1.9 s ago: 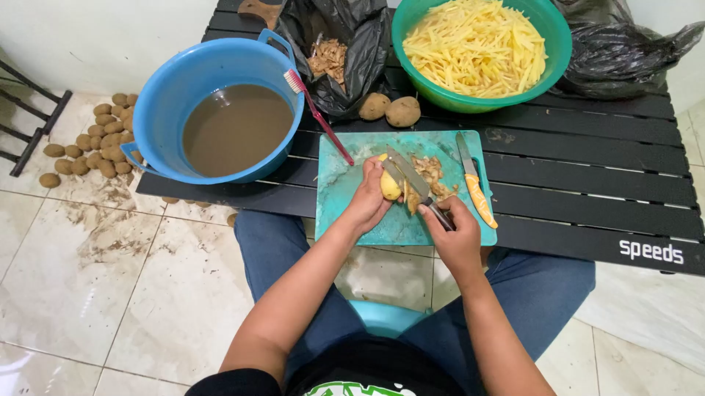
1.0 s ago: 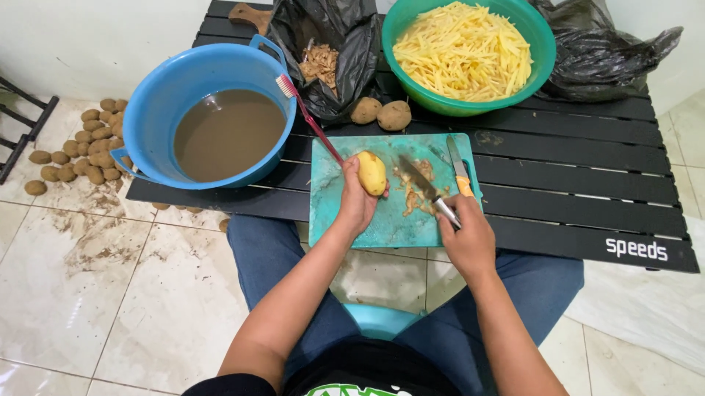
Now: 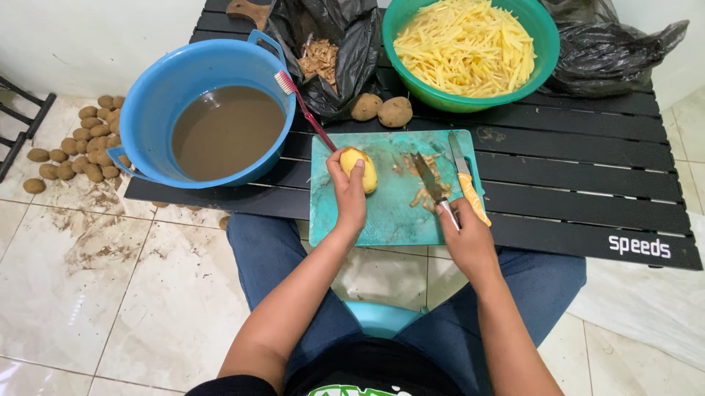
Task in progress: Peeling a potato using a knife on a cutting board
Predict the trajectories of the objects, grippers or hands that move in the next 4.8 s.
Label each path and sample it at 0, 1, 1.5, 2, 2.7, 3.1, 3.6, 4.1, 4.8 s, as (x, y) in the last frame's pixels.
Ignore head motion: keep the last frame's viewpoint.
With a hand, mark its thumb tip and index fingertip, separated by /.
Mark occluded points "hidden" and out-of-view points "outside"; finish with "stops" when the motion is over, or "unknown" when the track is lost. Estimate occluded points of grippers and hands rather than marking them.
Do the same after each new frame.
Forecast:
peeled yellow potato: (360, 171) (364, 172) (386, 171) (381, 163) (382, 165) (386, 175) (384, 176) (382, 181) (387, 186)
black-handled peeler knife: (435, 191) (443, 204) (422, 196) (406, 199) (405, 194) (417, 181) (431, 190) (407, 194) (411, 189)
left hand: (357, 162)/(343, 150) (359, 159)/(352, 149) (377, 156)/(379, 160) (366, 150)/(381, 160) (368, 157)/(371, 162) (379, 157)/(377, 164) (375, 156)/(396, 160) (372, 159)/(383, 162) (380, 166)/(388, 161)
right hand: (441, 209)/(445, 212) (454, 226)/(456, 231) (435, 212)/(435, 213) (412, 216)/(424, 208) (410, 211)/(423, 201) (417, 203)/(429, 196) (434, 202)/(440, 194) (411, 213)/(422, 207) (415, 207)/(427, 199)

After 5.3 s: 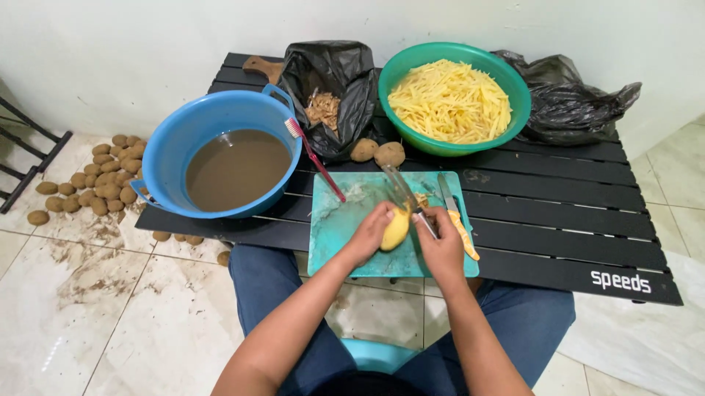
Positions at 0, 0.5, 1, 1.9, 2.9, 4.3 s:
peeled yellow potato: (395, 228) (377, 214) (375, 211) (386, 223) (390, 223) (379, 225)
black-handled peeler knife: (411, 204) (412, 220) (398, 230) (402, 211) (413, 212) (410, 235)
left hand: (392, 211)/(400, 214) (375, 197)/(384, 202) (364, 195)/(378, 197) (380, 207)/(384, 208) (382, 205)/(391, 210) (378, 201)/(390, 211)
right hand: (417, 217)/(422, 213) (420, 235)/(421, 234) (406, 251)/(410, 241) (405, 224)/(413, 223) (416, 229)/(424, 227) (415, 248)/(422, 248)

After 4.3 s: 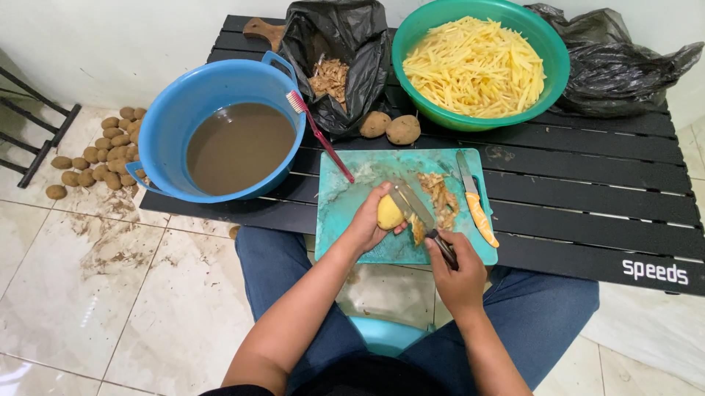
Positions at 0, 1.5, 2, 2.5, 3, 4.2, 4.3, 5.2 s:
peeled yellow potato: (390, 210) (393, 212) (404, 208) (398, 196) (398, 201) (403, 207) (403, 206) (407, 196)
black-handled peeler knife: (424, 223) (423, 213) (460, 187) (438, 215) (433, 209) (447, 194) (453, 191) (442, 192)
left hand: (390, 184)/(403, 194) (390, 190)/(405, 198) (398, 203)/(402, 190) (411, 214)/(399, 171) (407, 217)/(401, 179) (411, 231)/(410, 191) (412, 229)/(410, 189) (405, 188)/(397, 173)
right hand: (430, 238)/(437, 238) (427, 232)/(435, 229) (466, 206)/(466, 210) (446, 235)/(452, 231) (437, 225)/(446, 222) (455, 210)/(456, 211) (459, 212)/(459, 212) (421, 216)/(426, 213)

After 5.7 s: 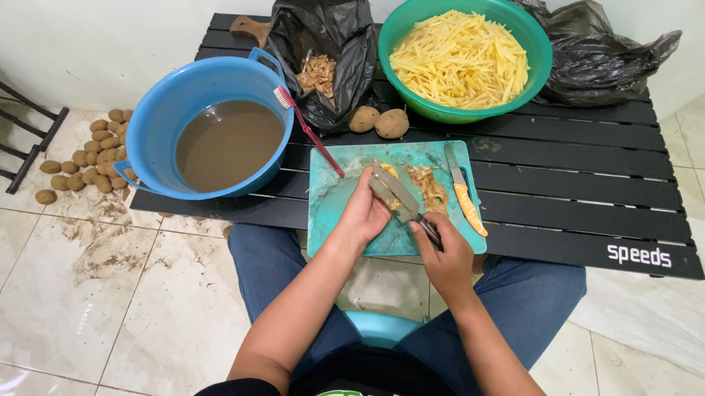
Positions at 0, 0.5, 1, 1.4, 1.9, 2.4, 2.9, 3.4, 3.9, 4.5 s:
peeled yellow potato: (388, 181) (393, 194) (393, 185) (391, 189) (390, 179) (388, 187) (390, 181) (400, 194) (390, 181) (390, 178)
black-handled peeler knife: (407, 207) (417, 193) (413, 208) (418, 201) (413, 209) (415, 200) (414, 208) (429, 187) (415, 206) (432, 190)
left hand: (377, 163)/(388, 172) (390, 174)/(394, 174) (382, 166)/(382, 172) (385, 168)/(386, 170) (378, 170)/(382, 162) (380, 177)/(381, 165) (377, 176)/(379, 169) (389, 183)/(390, 174) (378, 170)/(384, 164) (378, 165)/(382, 166)
right hand: (415, 222)/(421, 218) (422, 212)/(428, 210) (418, 225)/(428, 224) (423, 216)/(431, 218) (422, 226)/(429, 229) (419, 217)/(424, 226) (420, 227)/(431, 229) (432, 203)/(438, 209) (421, 224)/(431, 229) (438, 207)/(439, 215)

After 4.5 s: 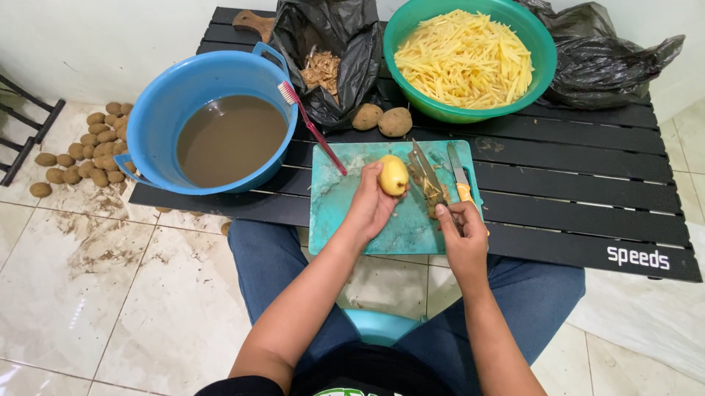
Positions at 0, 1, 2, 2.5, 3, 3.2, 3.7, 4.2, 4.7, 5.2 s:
peeled yellow potato: (393, 176) (400, 176) (395, 177) (392, 179) (407, 189) (400, 183) (392, 181) (392, 178) (393, 177) (394, 183)
black-handled peeler knife: (435, 189) (416, 203) (417, 205) (420, 204) (439, 179) (438, 181) (421, 198) stops
left hand: (381, 163)/(384, 164) (378, 157)/(379, 168) (373, 166)/(374, 172) (377, 167)/(373, 170) (393, 174)/(386, 174) (383, 170)/(378, 173) (377, 169)/(373, 174) (379, 162)/(377, 170) stops
right hand: (442, 206)/(442, 214) (422, 217)/(429, 224) (420, 221)/(432, 228) (425, 219)/(431, 230) (441, 196)/(449, 202) (443, 200)/(450, 209) (426, 214)/(434, 221) (428, 219)/(436, 227) stops

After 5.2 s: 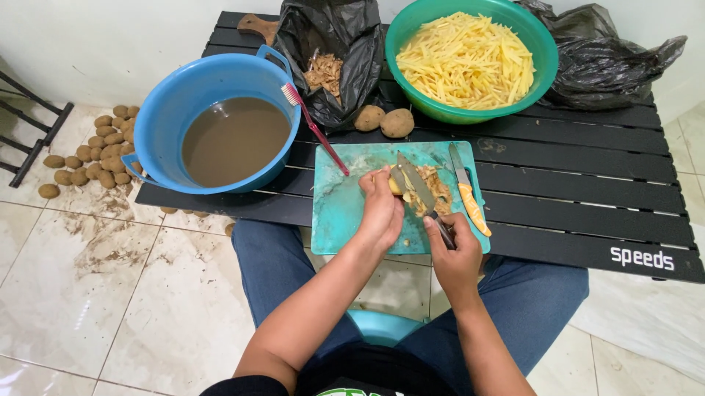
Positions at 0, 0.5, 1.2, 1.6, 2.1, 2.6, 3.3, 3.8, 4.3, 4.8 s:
peeled yellow potato: (397, 184) (410, 191) (380, 182) (377, 188) (385, 197) (412, 209) (393, 193) (409, 212) (404, 210) (380, 185)
black-handled peeler knife: (425, 201) (449, 181) (446, 190) (442, 197) (441, 193) (439, 186) (467, 178) (451, 181) (461, 180) (447, 187)
left hand: (385, 167)/(380, 171) (392, 177)/(387, 179) (372, 168)/(382, 155) (370, 172)/(373, 165) (393, 191)/(388, 172) (424, 223)/(428, 178) (393, 176)/(395, 167) (422, 222)/(425, 191) (418, 213)/(415, 190) (375, 165)/(386, 170)
right hand: (430, 220)/(437, 231) (455, 201)/(460, 213) (453, 213)/(453, 217) (444, 219)/(454, 209) (447, 220)/(456, 213) (445, 214)/(452, 208) (473, 205)/(475, 201) (457, 211)/(462, 203) (466, 210)/(470, 203) (449, 211)/(454, 206)

